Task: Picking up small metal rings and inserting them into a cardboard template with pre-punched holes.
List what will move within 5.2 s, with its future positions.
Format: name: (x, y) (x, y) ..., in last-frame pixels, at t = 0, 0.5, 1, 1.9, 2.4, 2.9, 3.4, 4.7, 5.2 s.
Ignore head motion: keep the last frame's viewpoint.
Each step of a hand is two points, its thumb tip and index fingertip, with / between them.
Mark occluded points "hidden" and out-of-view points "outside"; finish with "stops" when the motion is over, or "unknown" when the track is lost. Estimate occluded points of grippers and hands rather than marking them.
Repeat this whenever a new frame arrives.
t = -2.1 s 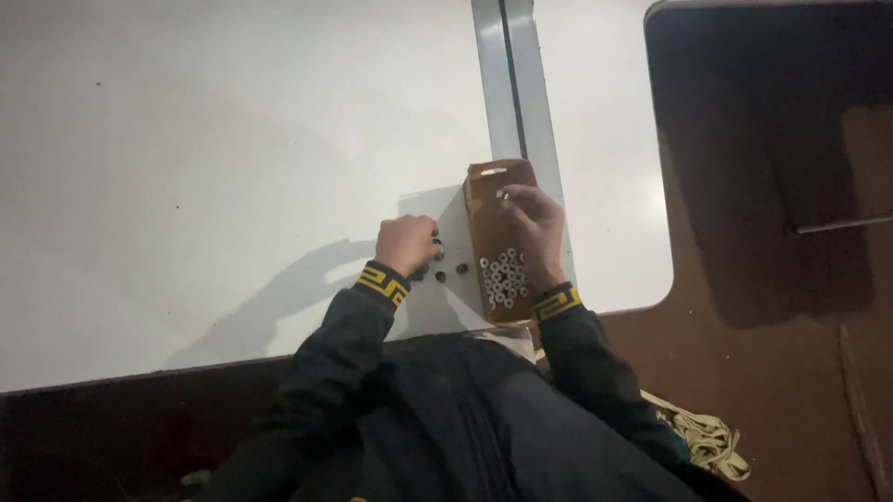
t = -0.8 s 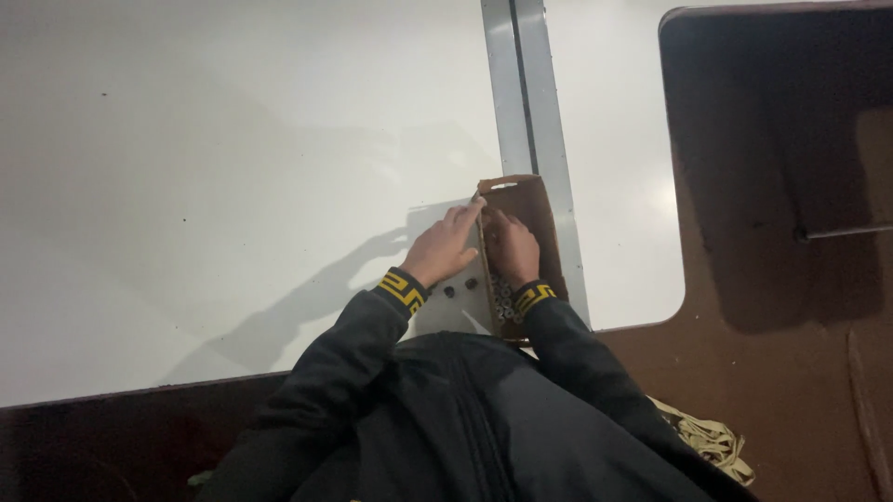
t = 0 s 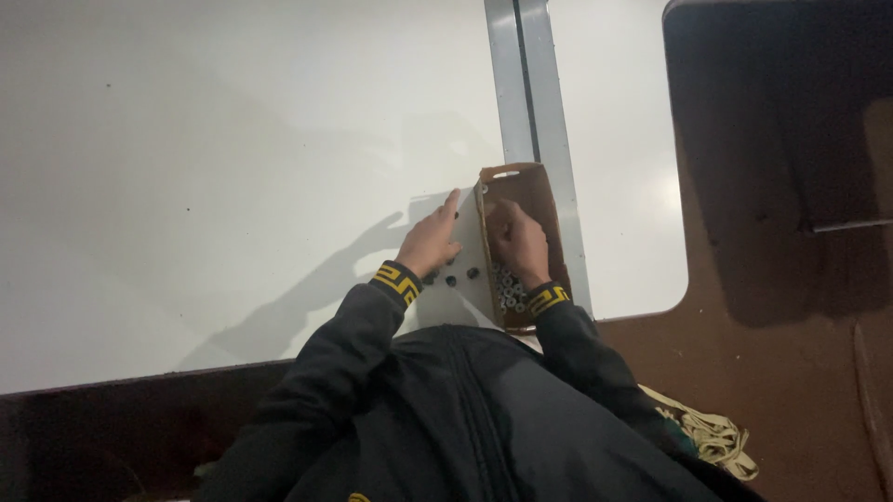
left hand: (458, 247)/(458, 192) (467, 271)/(467, 257) (465, 273)/(465, 257) (524, 232)/(527, 216) (511, 225)/(511, 221) (507, 221)/(504, 221) (489, 213)/(489, 216) (502, 226)/(507, 221) (504, 217)/(515, 218)
right hand: (496, 228)/(501, 205) (500, 250)/(505, 246) (508, 261)/(506, 252) (528, 227)/(526, 210) (518, 228)/(523, 217) (508, 228)/(515, 222) (513, 226)/(517, 217) (523, 228)/(522, 218) (525, 224)/(520, 211)

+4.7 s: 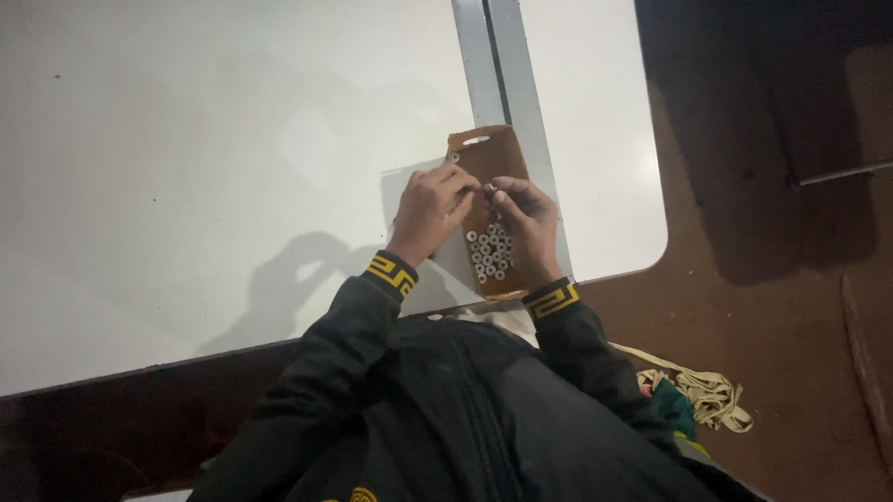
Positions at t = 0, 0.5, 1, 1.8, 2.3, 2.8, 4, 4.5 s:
metal bobbin ring with dark thread: (490, 188) (492, 187) (493, 190) hidden hidden (489, 161) (493, 174) (496, 183)
left hand: (473, 193)/(478, 187) (473, 181)/(484, 183) (465, 175)/(480, 174) (471, 206)/(491, 177) (467, 202)/(486, 172) (468, 185)/(481, 170) (485, 178)/(488, 178) (489, 186)/(491, 183)
right hand: (494, 192)/(494, 183) (496, 188)/(491, 176) (498, 195)/(494, 176) (483, 182)/(483, 171) (501, 171)/(505, 152) (494, 165)/(493, 155) (495, 180)/(498, 174) (493, 184)/(501, 180)

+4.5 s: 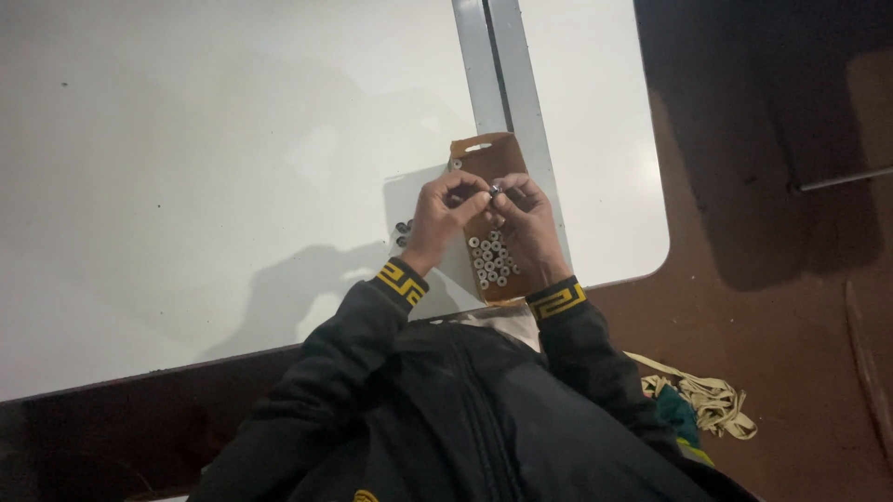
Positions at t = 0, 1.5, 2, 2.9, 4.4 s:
metal bobbin ring with dark thread: (495, 190) (492, 205) (490, 208) (508, 201) (513, 204)
left hand: (488, 192)/(490, 190) (488, 205)/(495, 208) (482, 198)/(485, 204) (464, 191)/(472, 202) (473, 180)/(479, 203)
right hand: (492, 191)/(500, 187) (482, 213)/(489, 201) (488, 214)/(490, 200) (509, 208)/(510, 191) (519, 207)/(512, 204)

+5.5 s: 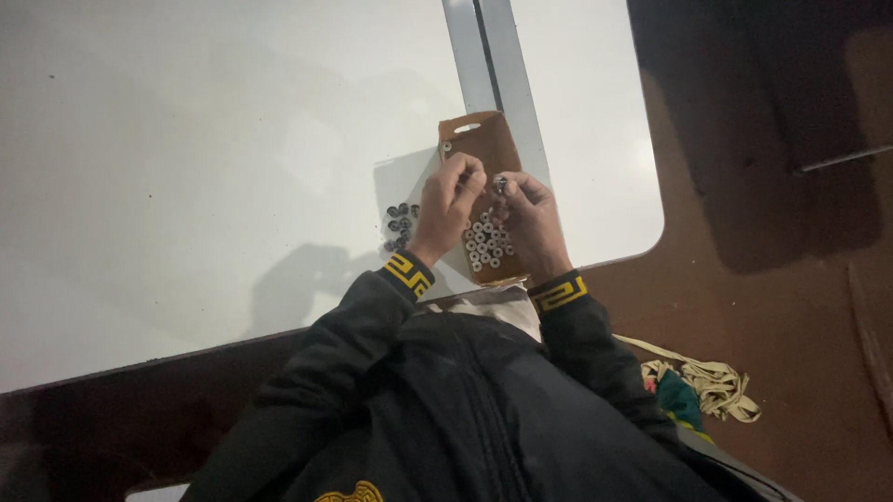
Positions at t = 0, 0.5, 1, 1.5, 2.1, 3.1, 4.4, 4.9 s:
metal bobbin ring with dark thread: (500, 184) (501, 181) (494, 184) (491, 179) (502, 177) (501, 201) (491, 174) (480, 162)
left hand: (480, 167)/(485, 181) (495, 175)/(492, 181) (484, 163)/(489, 181) (486, 175)/(485, 179) (466, 189)/(486, 163) (466, 237)/(474, 211) (489, 180)/(498, 163) (482, 166)/(483, 159)
right hand: (505, 181)/(499, 184) (503, 179)/(499, 176) (494, 180)/(491, 170) (497, 185)/(498, 168) (509, 184)/(510, 167) (503, 202)/(503, 188) (497, 177)/(482, 176) (507, 168)/(497, 171)

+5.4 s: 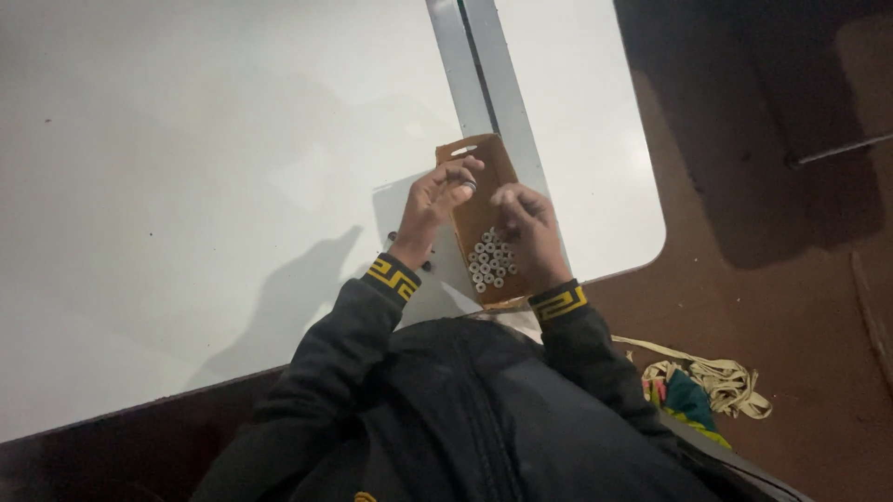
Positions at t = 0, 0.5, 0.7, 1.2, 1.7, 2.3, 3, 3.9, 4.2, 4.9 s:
metal bobbin ring with dark thread: (467, 183) (454, 177) (447, 166) (470, 175) (483, 191) (502, 199) (497, 207) (506, 202) stops
left hand: (473, 186)/(476, 185) (458, 177)/(461, 174) (449, 167)/(454, 163) (473, 179)/(476, 171) (478, 196)/(483, 187) (482, 201)/(488, 195) (491, 205)/(499, 182) (491, 203)/(491, 201) (483, 190)/(485, 191) (488, 199)/(497, 194)
right hand: (505, 191)/(492, 202) (525, 193)/(515, 207) (490, 203)/(489, 223) (481, 216)/(477, 219) (498, 205)/(497, 188) (507, 201)/(505, 187) (507, 208)/(499, 196) (507, 205)/(504, 187) (503, 204)/(504, 188) (499, 204)/(503, 187)

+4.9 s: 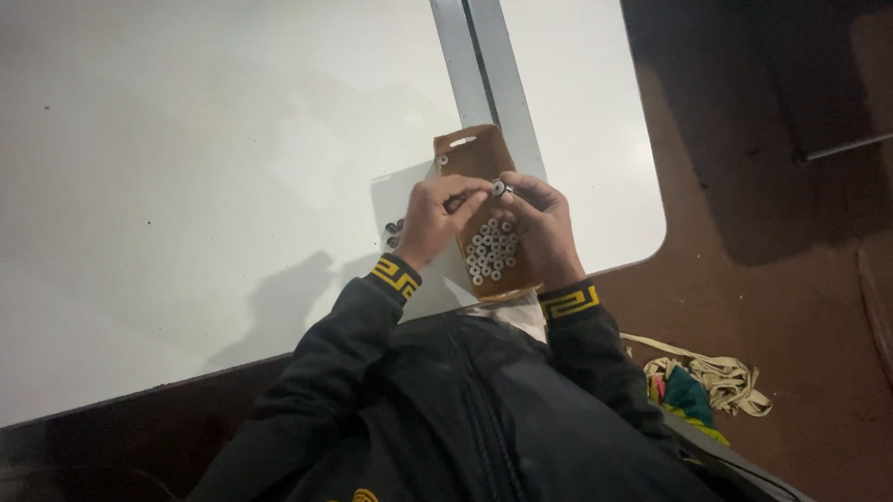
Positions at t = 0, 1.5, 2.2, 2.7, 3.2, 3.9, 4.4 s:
left hand: (486, 190)/(495, 185) (479, 199)/(490, 156) (489, 184)/(501, 192) (482, 178)/(499, 179) (476, 170)/(492, 167) (492, 186)/(503, 156) (474, 174)/(488, 185)

